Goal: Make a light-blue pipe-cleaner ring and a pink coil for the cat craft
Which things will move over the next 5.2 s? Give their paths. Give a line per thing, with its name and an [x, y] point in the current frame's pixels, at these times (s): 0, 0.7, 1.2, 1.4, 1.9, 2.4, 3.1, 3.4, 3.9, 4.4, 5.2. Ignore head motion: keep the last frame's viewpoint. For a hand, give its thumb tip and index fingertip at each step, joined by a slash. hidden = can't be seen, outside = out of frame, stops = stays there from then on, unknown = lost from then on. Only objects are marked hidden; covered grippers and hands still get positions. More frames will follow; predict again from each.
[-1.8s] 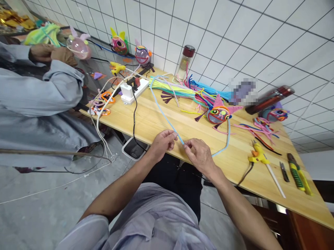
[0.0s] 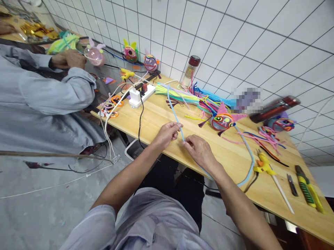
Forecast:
long light-blue pipe cleaner: [184, 141] [185, 145] [185, 146] [184, 146] [189, 164] [196, 166] [198, 166] [199, 164] [195, 165] [197, 164] [199, 165]
left hand: [182, 123]/[181, 126] [178, 118]/[177, 122] [177, 119]/[175, 122] [177, 120]/[175, 123] [181, 122]/[176, 126] [196, 120]/[192, 124] [203, 114]/[197, 120] [199, 115]/[199, 122] [200, 120]/[200, 126] [200, 110]/[204, 119] [198, 117]/[203, 124]
right hand: [184, 143]/[186, 146] [187, 147]/[188, 152] [186, 148]/[188, 153] [186, 148]/[188, 154] [194, 132]/[193, 126] [211, 102]/[207, 100] [219, 105]/[217, 108] [222, 106]/[220, 108] stops

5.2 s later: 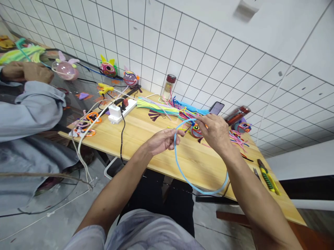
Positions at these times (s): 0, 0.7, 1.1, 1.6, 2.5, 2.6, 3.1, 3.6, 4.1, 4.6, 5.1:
long light-blue pipe cleaner: [183, 175] [175, 178] [180, 177] [183, 163] [162, 143] [159, 144] [153, 146] [147, 148] [147, 136] [130, 147] [128, 155]
left hand: [177, 130]/[183, 135] [178, 134]/[181, 139] [178, 132]/[180, 135] [187, 143]/[186, 141] [177, 133]/[171, 137] [174, 134]/[169, 136] [167, 136]/[164, 137] [161, 123]/[152, 116] [179, 145]/[178, 137] [178, 171]/[179, 162] [186, 199]/[180, 208]
right hand: [196, 120]/[195, 121] [196, 120]/[194, 119] [195, 122]/[194, 122] [218, 114]/[215, 114] [227, 145]/[223, 146] [219, 150]/[215, 150] [202, 160]/[201, 161] [198, 154]/[198, 156] [195, 138]/[195, 140] [194, 148]/[193, 150] [193, 149]/[194, 154]

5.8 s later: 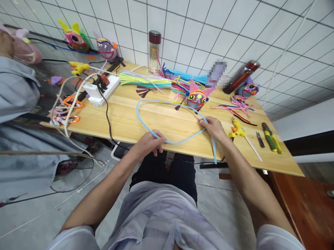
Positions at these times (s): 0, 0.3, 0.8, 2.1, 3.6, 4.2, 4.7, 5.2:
long light-blue pipe cleaner: [140, 118] [137, 109] [139, 109] [130, 112] [157, 67] [178, 39] [179, 72] [178, 72]
left hand: [168, 141]/[163, 141] [155, 123]/[153, 123] [143, 116]/[143, 119] [156, 137]/[155, 137] [150, 81]/[153, 78] [147, 71]/[149, 70] [167, 71]/[169, 70] [177, 105]/[176, 106]
right hand: [200, 121]/[201, 125] [204, 121]/[204, 124] [201, 123]/[202, 125] [194, 129]/[191, 127] [223, 106]/[220, 105] [222, 102]/[219, 101] [230, 96]/[228, 96] [225, 102]/[223, 101]

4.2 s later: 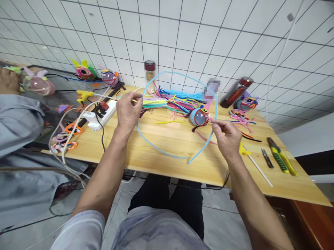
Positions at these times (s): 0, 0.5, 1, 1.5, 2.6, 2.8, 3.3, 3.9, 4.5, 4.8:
long light-blue pipe cleaner: [164, 72] [173, 94] [172, 94] [171, 94] [218, 103] [225, 100] [222, 112] [222, 112] [226, 115] [223, 102]
left hand: [139, 100]/[141, 98] [162, 94]/[163, 93] [172, 125]/[172, 126] [167, 131]/[168, 133] [162, 95]/[164, 97] [165, 82]/[166, 84] [158, 97]/[159, 98] [170, 121]/[170, 122] [171, 122]/[171, 124] [172, 122]/[171, 125]
right hand: [213, 124]/[211, 123] [225, 114]/[223, 113] [221, 119]/[220, 118] [220, 118]/[221, 116] [232, 103]/[231, 101] [235, 106]/[235, 102] [234, 120]/[230, 116] [243, 133]/[239, 130] [227, 123]/[232, 126] [227, 113]/[229, 114]

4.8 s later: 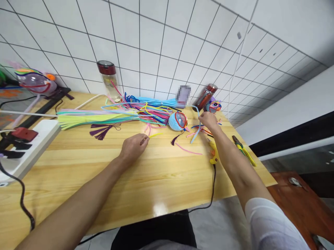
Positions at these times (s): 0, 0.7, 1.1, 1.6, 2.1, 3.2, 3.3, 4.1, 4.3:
cat head craft with pink ears: [178, 121] [178, 121] [178, 121] [178, 121] [178, 121] [176, 122] [176, 122] [165, 133] [164, 133]
left hand: [147, 139]/[147, 142] [148, 140]/[148, 143] [146, 139]/[146, 141] [147, 139]/[147, 142] [143, 137]/[146, 138] [146, 138]/[144, 139] [146, 138]/[144, 138] [154, 142]/[150, 130] [161, 143]/[154, 124]
right hand: [200, 118]/[201, 118] [211, 118]/[215, 118] [223, 143]/[223, 147] [211, 154]/[218, 164] [213, 153]/[219, 160] unknown

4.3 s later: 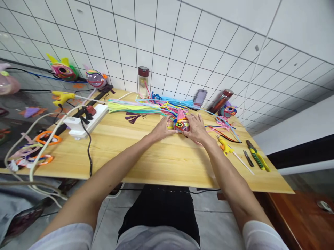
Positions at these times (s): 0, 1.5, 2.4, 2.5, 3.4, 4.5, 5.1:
cat head craft with pink ears: [181, 124] [182, 124] [182, 125] [182, 125] [182, 123] [174, 111] [175, 108]
left hand: [178, 131]/[174, 115] [184, 130]/[178, 118] [180, 120]/[177, 118] [180, 120]/[177, 118] [185, 129]/[179, 117] [175, 114]/[170, 108] [177, 113]/[170, 106]
right hand: [179, 130]/[183, 115] [184, 129]/[187, 123] stops

